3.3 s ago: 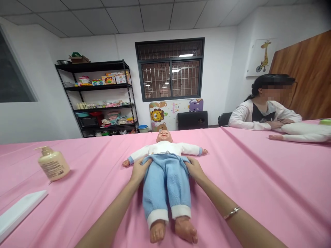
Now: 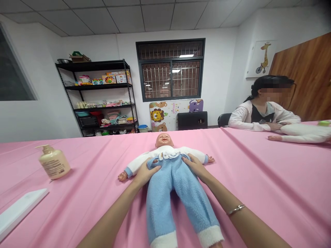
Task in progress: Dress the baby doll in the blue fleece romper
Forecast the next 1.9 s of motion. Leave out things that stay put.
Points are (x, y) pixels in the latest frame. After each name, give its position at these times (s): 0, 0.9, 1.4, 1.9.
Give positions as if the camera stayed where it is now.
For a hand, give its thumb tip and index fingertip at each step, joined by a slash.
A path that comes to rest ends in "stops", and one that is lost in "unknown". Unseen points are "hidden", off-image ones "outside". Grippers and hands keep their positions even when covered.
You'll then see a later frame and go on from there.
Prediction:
left hand: (162, 165)/(161, 159) (150, 160)/(150, 161) (148, 158)/(144, 165) (157, 160)/(154, 165)
right hand: (182, 157)/(182, 158) (190, 160)/(191, 159) (186, 155)/(185, 154) (188, 162)/(189, 164)

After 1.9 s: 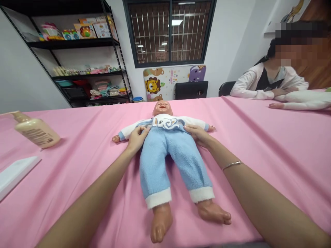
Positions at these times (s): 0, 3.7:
blue fleece romper: (169, 148) (175, 153)
left hand: (150, 128)/(147, 132) (154, 132)/(145, 116)

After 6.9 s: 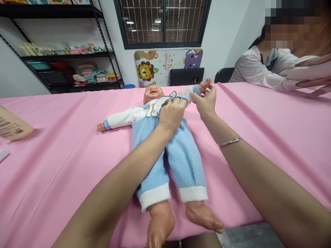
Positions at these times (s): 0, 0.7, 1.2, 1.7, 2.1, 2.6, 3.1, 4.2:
blue fleece romper: (168, 146) (166, 144) (168, 145) (170, 146) (171, 146) (168, 144) (164, 144) (164, 139)
left hand: (181, 104)/(184, 99) (178, 108)/(178, 100) (185, 107)/(185, 107) (190, 115)/(193, 113) (198, 129)/(198, 124) (126, 117)/(124, 116) (133, 110)/(130, 119) (136, 119)/(135, 123)
right hand: (190, 95)/(196, 80) (182, 107)/(184, 105) unknown

